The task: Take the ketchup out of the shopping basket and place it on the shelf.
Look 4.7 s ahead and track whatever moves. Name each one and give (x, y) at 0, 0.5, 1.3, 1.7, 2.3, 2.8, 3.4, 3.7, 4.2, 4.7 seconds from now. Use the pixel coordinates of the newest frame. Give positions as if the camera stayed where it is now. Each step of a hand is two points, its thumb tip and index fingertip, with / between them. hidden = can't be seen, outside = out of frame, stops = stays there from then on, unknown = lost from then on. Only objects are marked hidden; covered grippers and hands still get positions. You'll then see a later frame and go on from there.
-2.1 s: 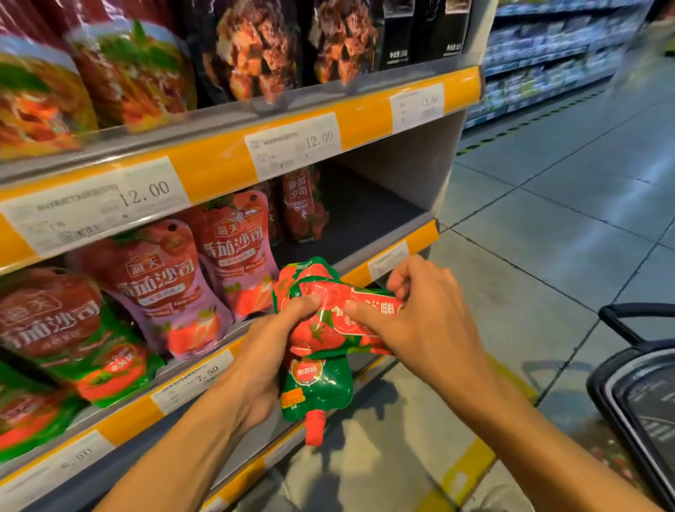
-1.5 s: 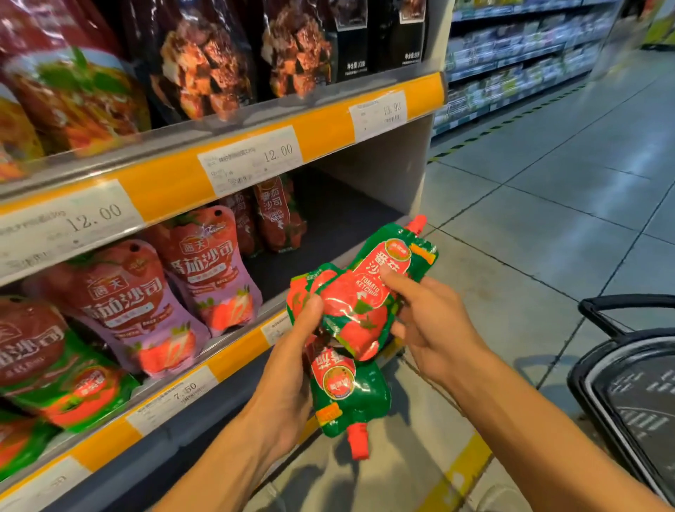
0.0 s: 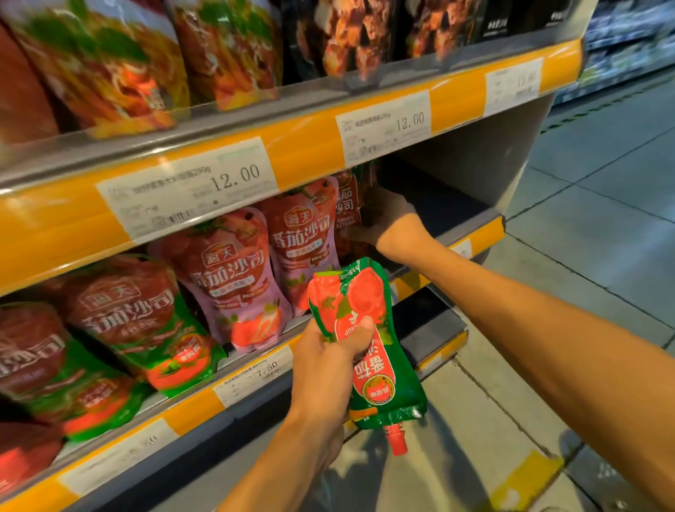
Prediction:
dark green ketchup pouch with red cap: (364, 343) (391, 324) (482, 255) (458, 208) (400, 199) (383, 198) (391, 189) stops
left hand: (373, 319)/(368, 314) (392, 295)/(372, 280) (483, 280)/(460, 301) (414, 318)/(382, 273) (408, 326)/(383, 267) (406, 326)/(386, 273) (423, 313)/(402, 279) (620, 370)/(609, 338) outside outside
right hand: (339, 233)/(355, 198) (463, 305)/(464, 312) (472, 256)/(469, 253) (442, 206)/(458, 194) (394, 236)/(402, 200) (384, 228)/(395, 197) (462, 249)/(479, 239) outside outside outside

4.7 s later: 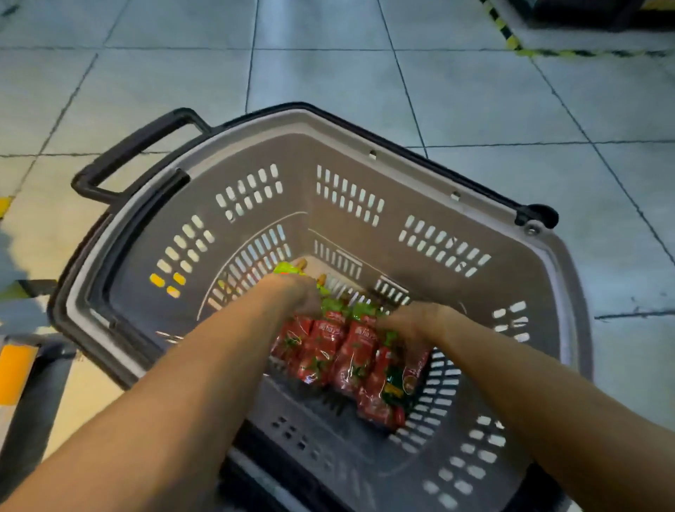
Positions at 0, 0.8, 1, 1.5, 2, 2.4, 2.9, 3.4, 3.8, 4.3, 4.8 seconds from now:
dark green ketchup pouch with red cap: (407, 373) (402, 362) (385, 348) (349, 263) hidden hidden hidden hidden hidden hidden hidden
red ketchup pouch with light green top: (322, 343) (333, 337) (323, 324) (245, 265) hidden hidden hidden hidden hidden hidden hidden
left hand: (321, 314)/(306, 306) (338, 343)/(317, 330) (330, 325)/(312, 306) (257, 254)/(258, 251) unknown
right hand: (409, 362)/(376, 331) (406, 345)/(391, 341) (390, 328)/(381, 322) (369, 252)/(369, 261) outside unknown

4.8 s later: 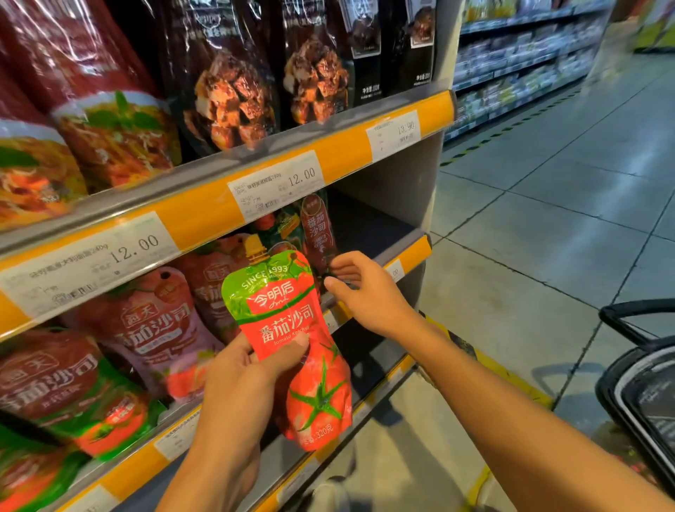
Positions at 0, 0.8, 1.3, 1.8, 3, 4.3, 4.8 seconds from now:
red ketchup pouch with light green top: (293, 346) (400, 289) (401, 214) (344, 203) (332, 195) stops
left hand: (308, 341)/(304, 331) (411, 278)/(404, 273) (361, 308)/(348, 276) (338, 357)/(344, 307) (412, 305)/(396, 288) outside outside
right hand: (325, 279)/(329, 268) (424, 323)/(409, 308) (409, 237)/(412, 232) (349, 218)/(360, 202) (515, 278)/(523, 282) outside outside

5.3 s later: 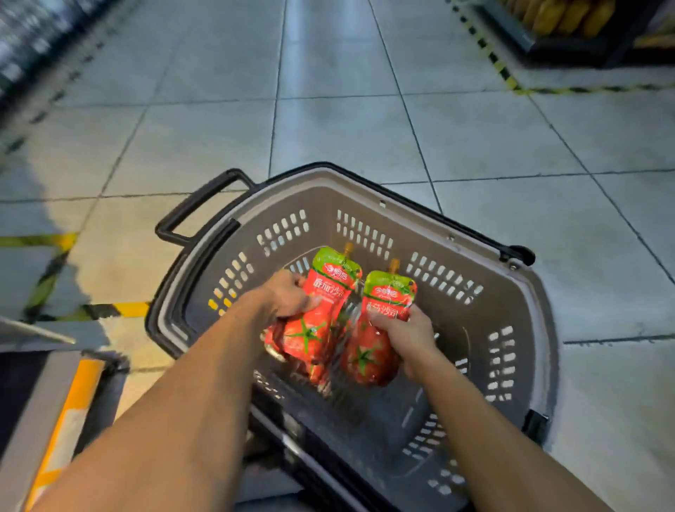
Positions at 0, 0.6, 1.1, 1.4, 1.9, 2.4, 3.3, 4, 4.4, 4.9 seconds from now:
red ketchup pouch with light green top: (378, 327) outside outside outside outside outside outside stops
red ketchup pouch with light green top: (320, 304) outside outside outside outside outside outside outside outside outside
left hand: (319, 303)/(313, 300) outside outside outside outside outside outside outside outside outside
right hand: (366, 317)/(377, 307) outside outside outside outside outside outside outside outside outside

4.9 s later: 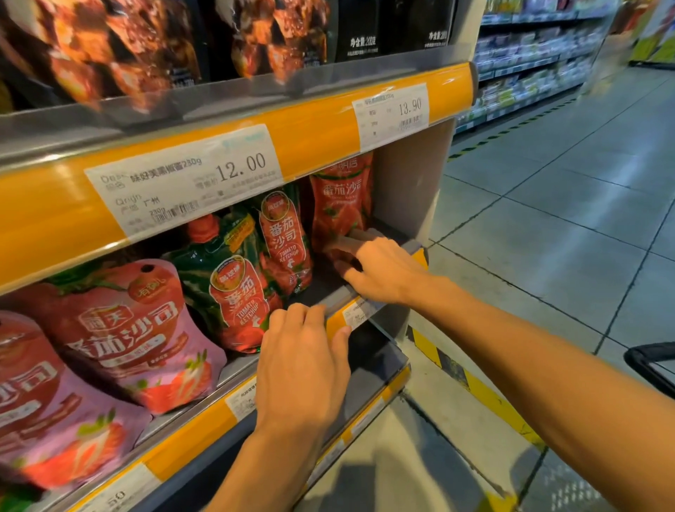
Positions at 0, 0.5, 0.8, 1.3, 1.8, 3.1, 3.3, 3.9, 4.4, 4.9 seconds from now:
red ketchup pouch with light green top: hidden hidden hidden outside outside outside outside (393, 250) (385, 200) (385, 203)
red ketchup pouch with light green top: hidden hidden hidden outside outside outside (607, 379) (303, 338) (314, 301) (313, 297)
left hand: (346, 321)/(327, 306) (349, 321)/(327, 312) (440, 348)/(408, 317) outside outside outside (619, 391)/(616, 369) (315, 335)/(304, 321) (330, 306)/(318, 296) (331, 298)/(318, 287)
right hand: (337, 261)/(330, 253) (358, 254)/(355, 248) (533, 335)/(520, 324) outside outside outside outside (385, 274)/(394, 264) (388, 208)/(396, 199) (395, 217)/(415, 199)

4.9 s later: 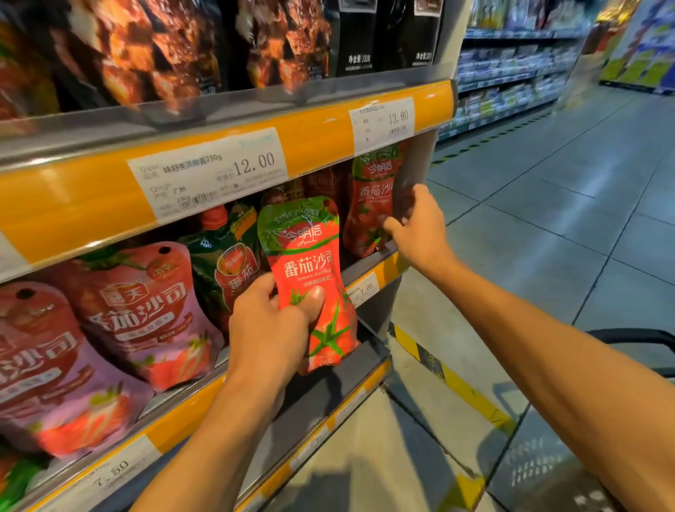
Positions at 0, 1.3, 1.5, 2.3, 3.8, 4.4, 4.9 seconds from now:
red ketchup pouch with light green top: (372, 203) hidden hidden (385, 192) (385, 192) hidden hidden
red ketchup pouch with light green top: (308, 283) (367, 216) (367, 221) (338, 220) (412, 262) hidden hidden
left hand: (323, 285)/(311, 276) (316, 346)/(306, 305) (315, 346)/(308, 311) (321, 340)/(311, 307) unknown
right hand: (381, 216)/(399, 200) (351, 249)/(364, 219) (361, 255)/(367, 225) (344, 237)/(350, 222) unknown

